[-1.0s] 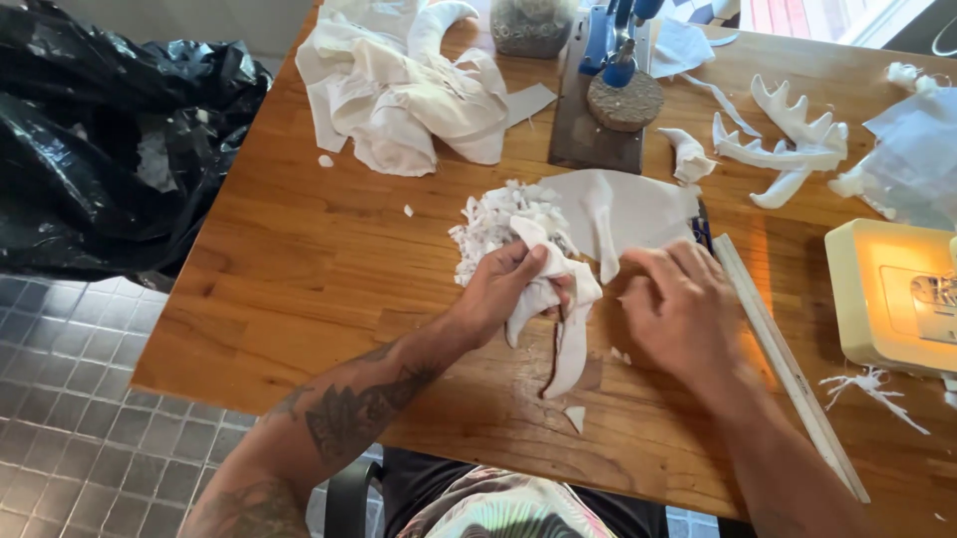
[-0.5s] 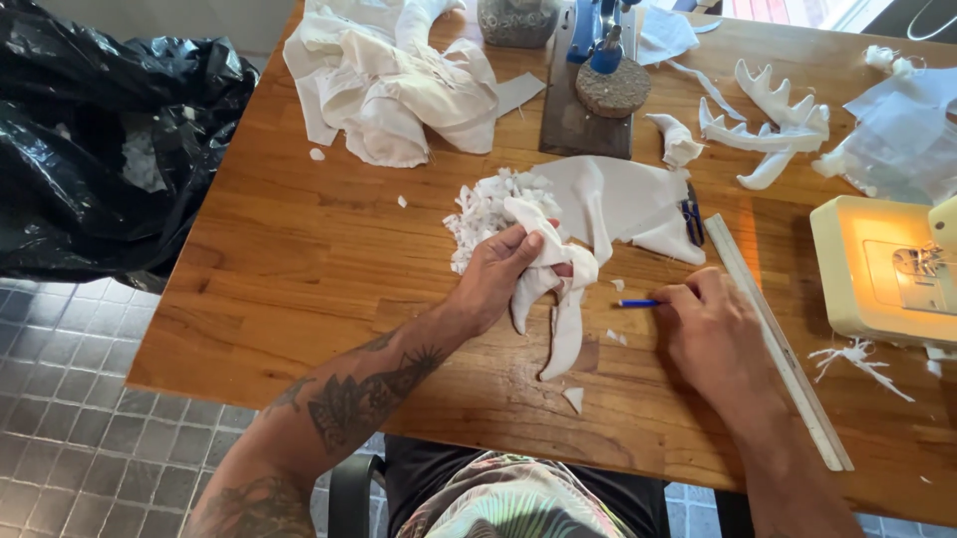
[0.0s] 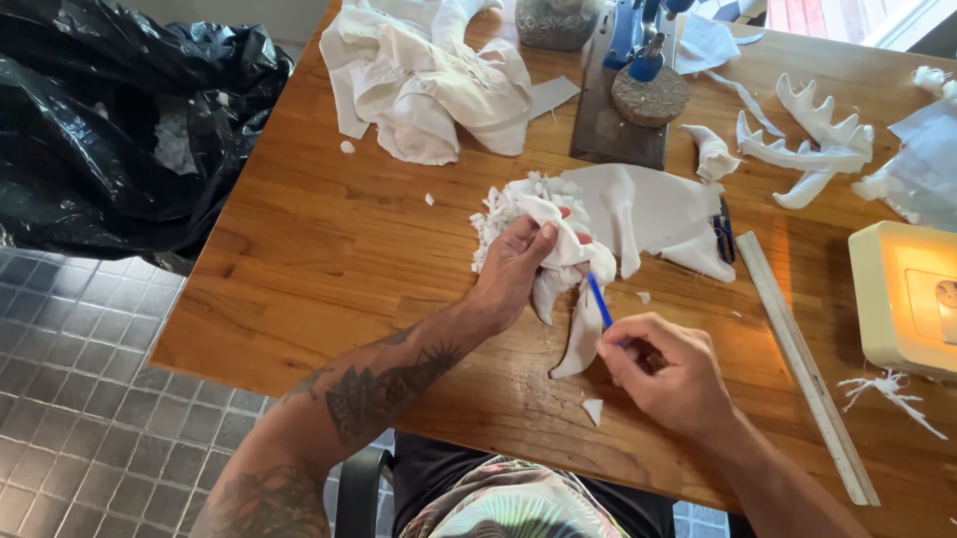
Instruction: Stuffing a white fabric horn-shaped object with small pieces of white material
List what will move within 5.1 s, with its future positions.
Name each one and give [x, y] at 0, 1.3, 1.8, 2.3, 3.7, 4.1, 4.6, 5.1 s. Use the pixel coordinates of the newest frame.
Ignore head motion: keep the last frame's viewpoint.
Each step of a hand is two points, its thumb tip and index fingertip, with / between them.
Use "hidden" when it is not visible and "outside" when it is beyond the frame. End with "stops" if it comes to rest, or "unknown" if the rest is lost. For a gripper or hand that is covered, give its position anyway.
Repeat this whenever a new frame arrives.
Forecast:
white fabric horn-shaped piece: [576, 266] [574, 273] [572, 274] [574, 276] [579, 282] [582, 285] [582, 283] [586, 292]
blue pen: [603, 308] [605, 283] [605, 287] hidden hidden hidden hidden hidden
left hand: [556, 224]/[568, 207] [577, 247]/[581, 217] [568, 235]/[579, 229] [588, 251]/[595, 251] [604, 268]/[608, 259] [602, 279]/[613, 261] [586, 265]/[573, 197] [578, 263]/[582, 245]
right hand: [598, 345]/[600, 343] [589, 283]/[598, 275] [597, 285]/[593, 282] [594, 284]/[584, 289] [592, 281]/[588, 301] [592, 290]/[588, 301] [611, 282]/[611, 322] [609, 289]/[612, 326]

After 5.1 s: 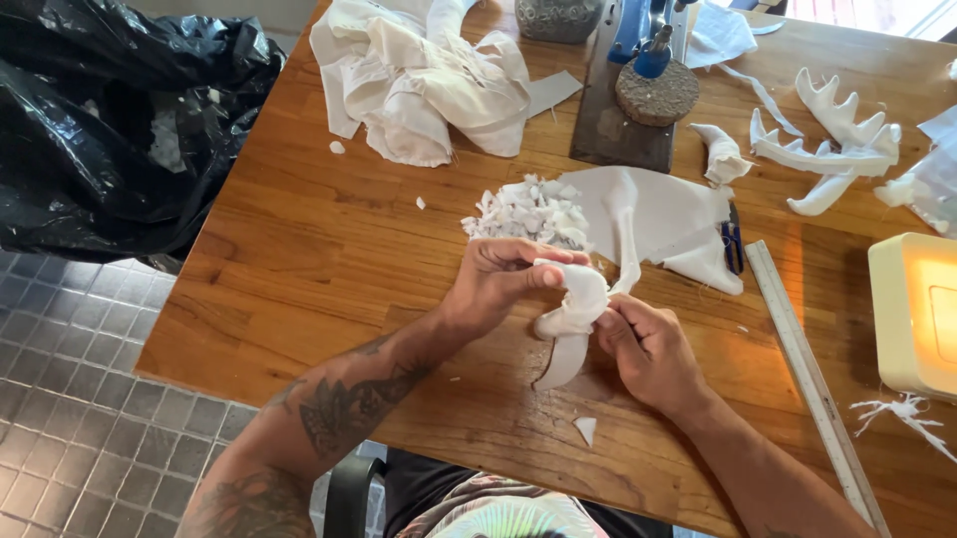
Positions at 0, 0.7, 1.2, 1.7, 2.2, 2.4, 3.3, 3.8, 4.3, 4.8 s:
white fabric horn-shaped piece: [576, 308] [574, 305] [572, 306] [570, 306] [570, 305] [571, 299] [560, 319] [569, 312] [569, 320] [552, 338]
left hand: [566, 279]/[572, 258] [562, 264]/[555, 258] [564, 275]/[557, 255] [560, 253]/[568, 244] [552, 243]/[567, 240] [565, 269]/[587, 239] [580, 302]/[584, 317] [557, 267]/[584, 249] [566, 288]/[581, 302] [563, 292]/[579, 310]
right hand: [601, 304]/[603, 343] [603, 305]/[600, 340] [602, 305]/[599, 340] [598, 304]/[596, 337] [597, 304]/[593, 336] [597, 304]/[590, 329] [568, 302]/[568, 342] [586, 304]/[580, 320] [580, 297]/[567, 321] [576, 313]/[576, 342]

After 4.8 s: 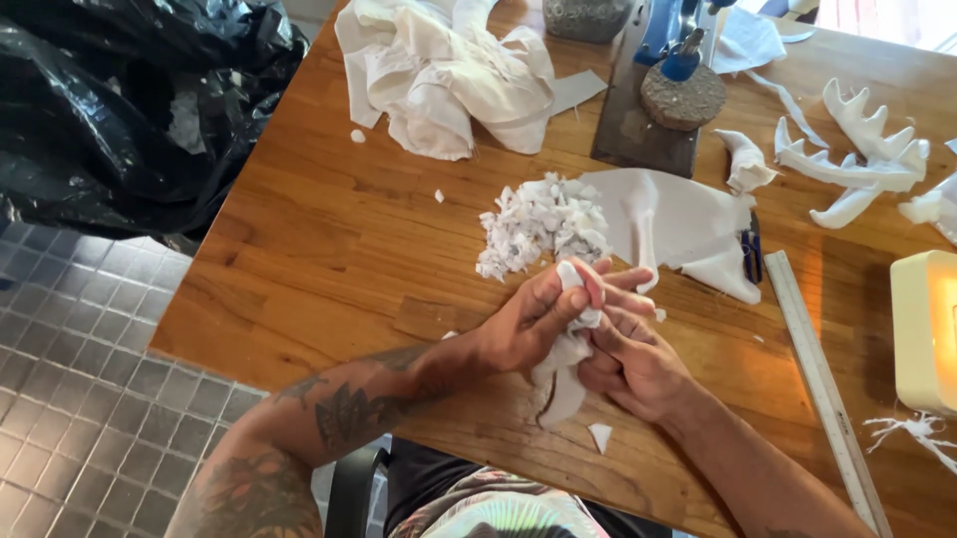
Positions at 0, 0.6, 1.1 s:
white fabric horn-shaped piece: [570, 336] [578, 316] [584, 319]
left hand: [587, 291]/[600, 310] [590, 279]/[604, 230] [587, 272]/[594, 256]
right hand: [594, 313]/[593, 342] [596, 291]/[589, 318] [605, 298]/[608, 330]

